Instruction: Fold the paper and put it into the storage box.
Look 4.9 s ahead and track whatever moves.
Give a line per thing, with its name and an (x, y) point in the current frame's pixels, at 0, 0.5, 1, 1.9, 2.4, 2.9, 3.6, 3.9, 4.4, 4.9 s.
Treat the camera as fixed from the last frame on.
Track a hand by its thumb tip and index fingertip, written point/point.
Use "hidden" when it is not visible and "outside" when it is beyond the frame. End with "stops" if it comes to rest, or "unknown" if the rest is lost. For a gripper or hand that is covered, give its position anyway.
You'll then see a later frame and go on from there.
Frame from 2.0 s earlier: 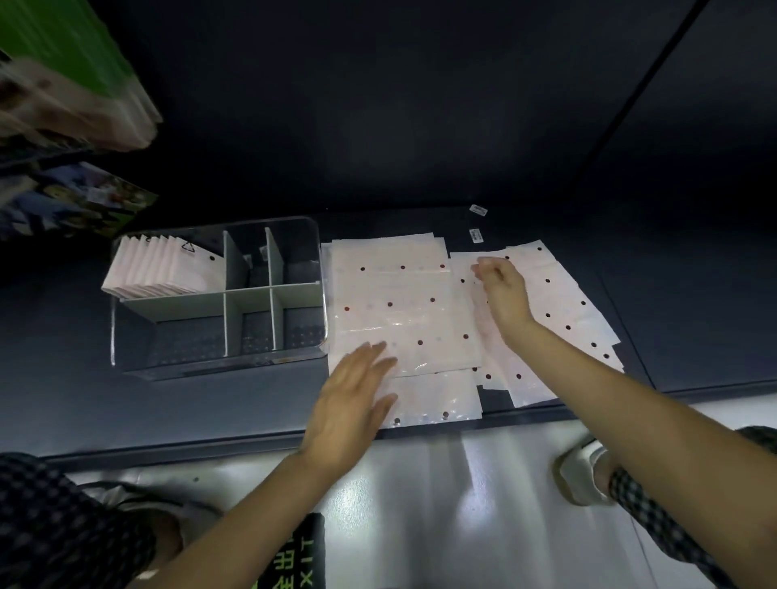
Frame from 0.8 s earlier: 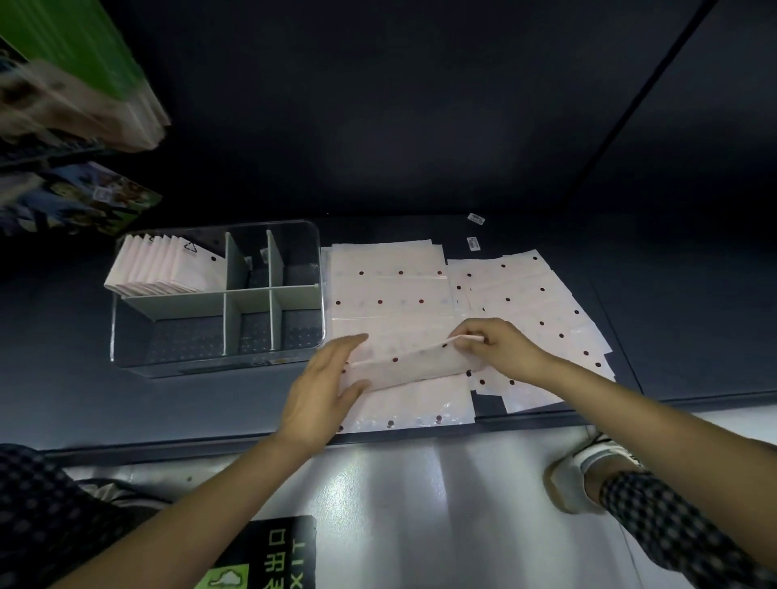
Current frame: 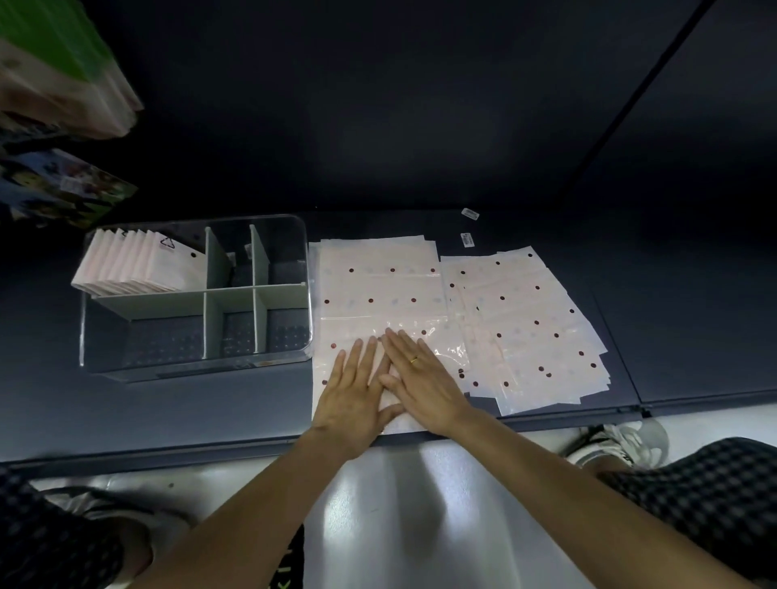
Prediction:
pink polka-dot sheet: (398, 358) (389, 356) (392, 356) (390, 366) (390, 355) (387, 355) (397, 353) (380, 359) (270, 282) (187, 242)
left hand: (405, 399)/(388, 343) (372, 406)/(363, 349) (405, 420)/(401, 367) (370, 386)/(364, 382) (398, 422)/(386, 368) (410, 444)/(406, 383) (389, 404)/(384, 371) (369, 374)/(368, 349) (223, 273)/(230, 264) (150, 280)/(148, 265)
right hand: (384, 370)/(384, 330) (428, 371)/(427, 325) (486, 378)/(461, 367) (406, 372)/(409, 358) (402, 355)/(420, 366) (370, 340)/(357, 333) (418, 403)/(407, 387) (409, 352)/(406, 348) (278, 264)/(283, 264) (182, 230)/(195, 226)

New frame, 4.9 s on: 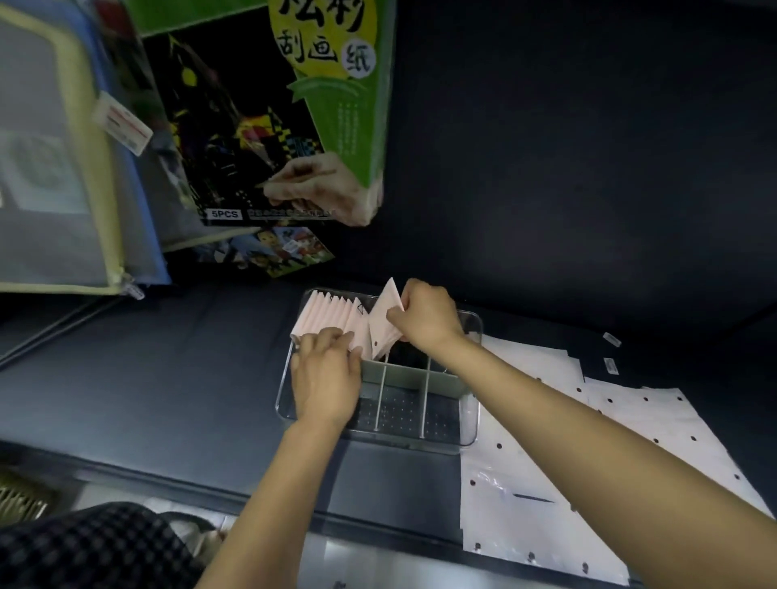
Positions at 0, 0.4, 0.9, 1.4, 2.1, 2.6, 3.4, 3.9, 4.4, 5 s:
pink polka-dot sheet: (385, 318) (363, 322) (363, 333) (371, 334) stops
pink polka-dot sheet: (534, 455) (534, 455) (534, 455) (526, 446) (535, 465) (561, 476) (532, 445) (532, 450) (525, 452) (550, 478)
left hand: (354, 347)/(348, 330) (351, 350)/(349, 330) (352, 361)/(349, 341) (517, 549)/(517, 501) (498, 571)/(502, 557) outside/(552, 585) (553, 581)/(529, 520) (528, 575)/(522, 503) (526, 517)/(515, 468) (533, 494)/(545, 449)
right hand: (394, 311)/(404, 310) (355, 311)/(360, 321) (368, 312)/(372, 332) (561, 564)/(552, 500) (595, 563)/(587, 553) (627, 564)/(641, 577) (573, 393)/(566, 391) (621, 564)/(607, 515) (621, 534)/(590, 493) (603, 477)/(599, 485)

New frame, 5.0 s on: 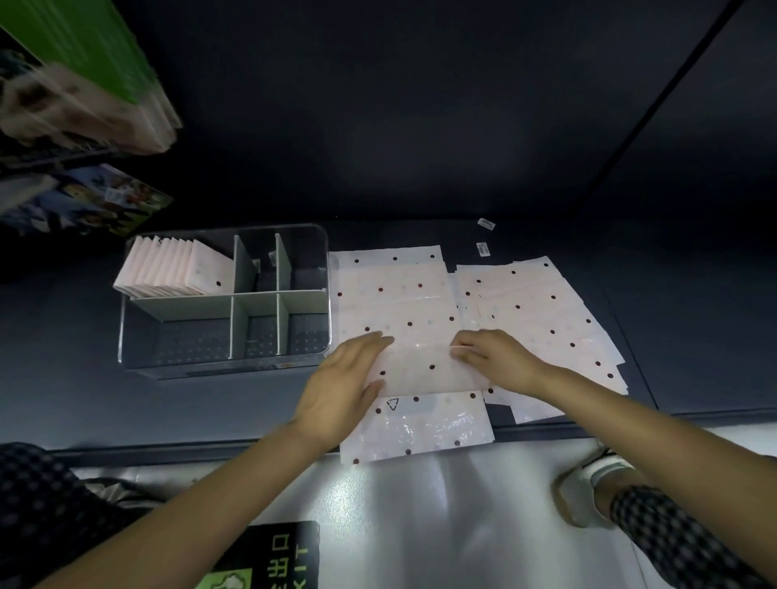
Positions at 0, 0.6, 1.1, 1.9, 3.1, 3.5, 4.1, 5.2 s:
pink polka-dot sheet: (415, 362) (414, 372) (412, 364) (420, 392) (408, 381) (412, 383) (412, 377) (212, 246)
left hand: (381, 379)/(389, 337) (419, 421)/(410, 376) (407, 405)/(400, 355) (394, 416)/(398, 415) (428, 475)/(425, 404) (423, 466)/(424, 401) (399, 395)/(398, 372) (185, 271)/(195, 265)
right hand: (454, 349)/(454, 357) (394, 380)/(386, 347) (466, 391)/(455, 349) (431, 432)/(425, 401) (396, 361)/(385, 357) (409, 376)/(410, 368) (457, 397)/(436, 377) (218, 236)/(225, 237)

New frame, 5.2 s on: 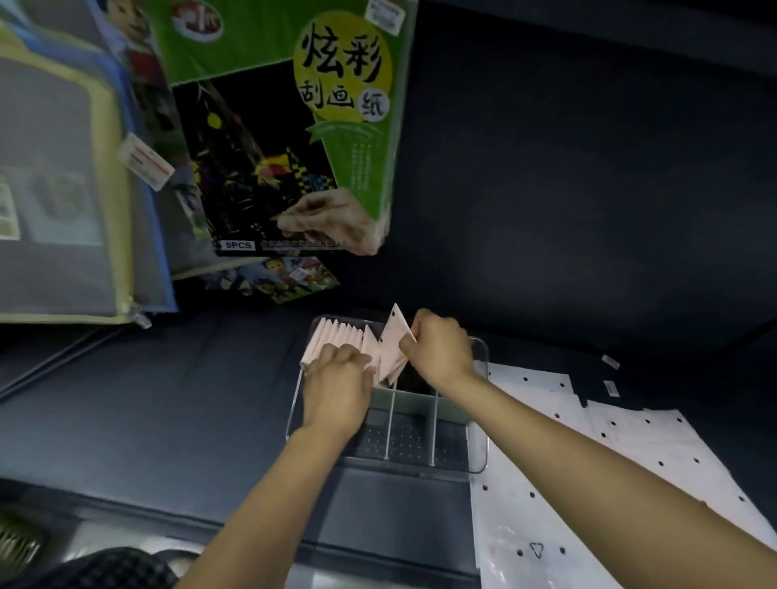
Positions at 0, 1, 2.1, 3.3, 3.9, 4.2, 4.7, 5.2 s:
pink polka-dot sheet: (393, 342) (383, 355) stops
pink polka-dot sheet: (540, 486) (540, 486) (568, 494) (534, 459) (537, 456) (530, 458) (528, 456) (552, 505)
left hand: (368, 362)/(369, 354) (472, 460)/(469, 459) (543, 525)/(547, 523) (564, 568)/(548, 492) (544, 573)/(529, 494) (546, 530)/(521, 485) (538, 506)/(521, 469) (524, 520)/(527, 488)
right hand: (407, 336)/(416, 340) (505, 453)/(509, 462) (654, 559)/(677, 553) (560, 400)/(558, 387) (618, 528)/(605, 494) (589, 523)/(581, 492) (595, 486)/(577, 473) (623, 522)/(619, 516)

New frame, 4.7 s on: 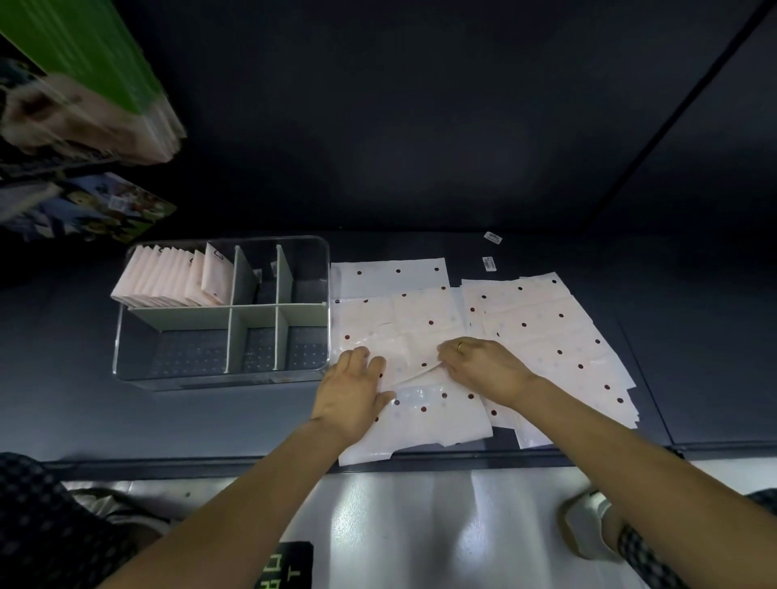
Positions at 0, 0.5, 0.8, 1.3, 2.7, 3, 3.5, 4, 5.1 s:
pink polka-dot sheet: (403, 344) (411, 384) (415, 384) (409, 393) (409, 393) (409, 390) (408, 392) (408, 391) (303, 307)
left hand: (392, 386)/(381, 357) (367, 400)/(373, 372) (413, 421)/(407, 366) (424, 438)/(406, 375) (394, 420)/(379, 395) (430, 462)/(419, 402) (432, 482)/(427, 411) (426, 470)/(410, 399) (281, 311)/(277, 306)
right hand: (454, 358)/(444, 349) (460, 383)/(458, 379) (445, 363)/(447, 356) (414, 416)/(413, 367) (423, 382)/(442, 394) (420, 376)/(436, 390) (394, 374)/(382, 374) (431, 424)/(432, 417) (330, 290)/(329, 284)

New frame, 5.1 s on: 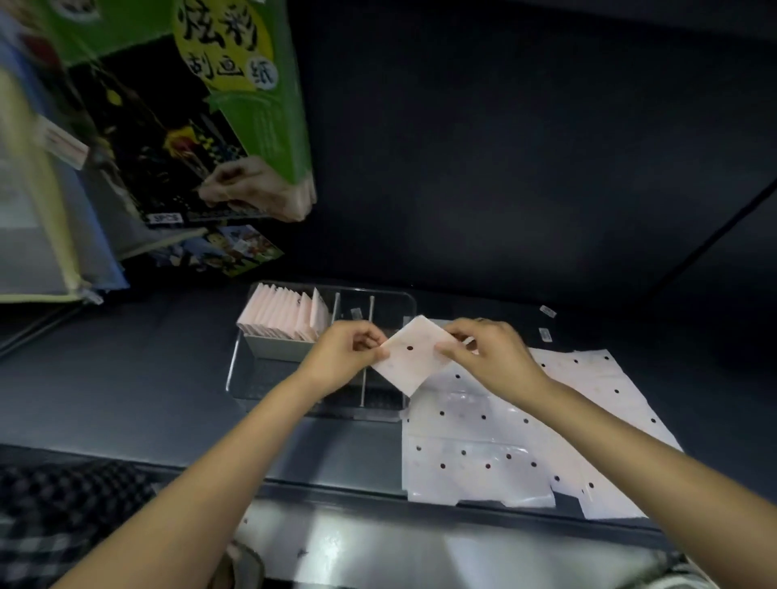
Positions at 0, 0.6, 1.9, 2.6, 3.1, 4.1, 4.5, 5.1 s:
pink polka-dot sheet: (413, 353) (331, 296) (314, 314) (323, 316) stops
left hand: (388, 355)/(389, 349) (304, 333)/(305, 318) (303, 344)/(303, 322) (418, 456)/(428, 439) (426, 500)/(431, 493) (462, 500)/(461, 443) (472, 504)/(464, 444) (443, 503)/(433, 447)
right hand: (438, 342)/(434, 337) (350, 285)/(353, 295) (309, 301)/(320, 327) (491, 473)/(490, 436) (510, 522)/(503, 462) (492, 370)/(491, 373) (493, 384)/(491, 366) (541, 476)/(543, 454)

